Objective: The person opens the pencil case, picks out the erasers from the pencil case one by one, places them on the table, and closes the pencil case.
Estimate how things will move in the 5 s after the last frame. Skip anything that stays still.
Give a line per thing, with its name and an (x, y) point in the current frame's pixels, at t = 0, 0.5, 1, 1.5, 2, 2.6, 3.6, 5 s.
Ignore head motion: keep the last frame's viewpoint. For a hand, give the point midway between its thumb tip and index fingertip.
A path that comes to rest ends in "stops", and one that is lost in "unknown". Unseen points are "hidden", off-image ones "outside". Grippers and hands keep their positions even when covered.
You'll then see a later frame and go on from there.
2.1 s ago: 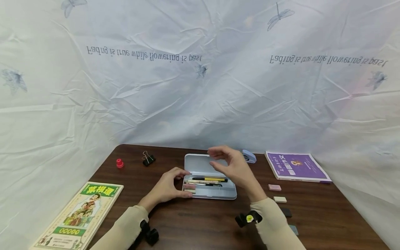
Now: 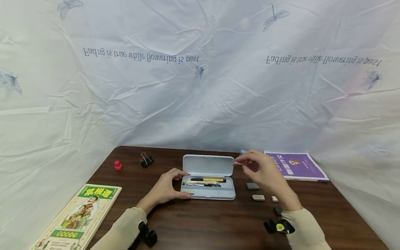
dusty pink eraser: (238, 163) (255, 177) (262, 202) (264, 211) stops
pale green eraser: (189, 192) (189, 192) (189, 192) (189, 192) (189, 192) (189, 192) (189, 192) (191, 184)
right hand: (241, 166) (260, 180) (262, 206) (262, 215) (255, 191) (233, 169) (195, 170) (195, 184)

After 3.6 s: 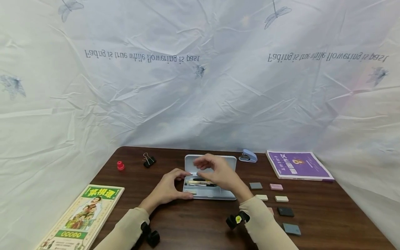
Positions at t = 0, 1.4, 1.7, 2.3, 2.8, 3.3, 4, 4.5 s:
pale green eraser: (191, 192) (193, 184) (209, 169) (243, 169) (265, 197) (269, 220) (270, 226) (270, 226)
right hand: (196, 170) (197, 185) (211, 171) (249, 172) (270, 201) (273, 225) (266, 219) (246, 185)

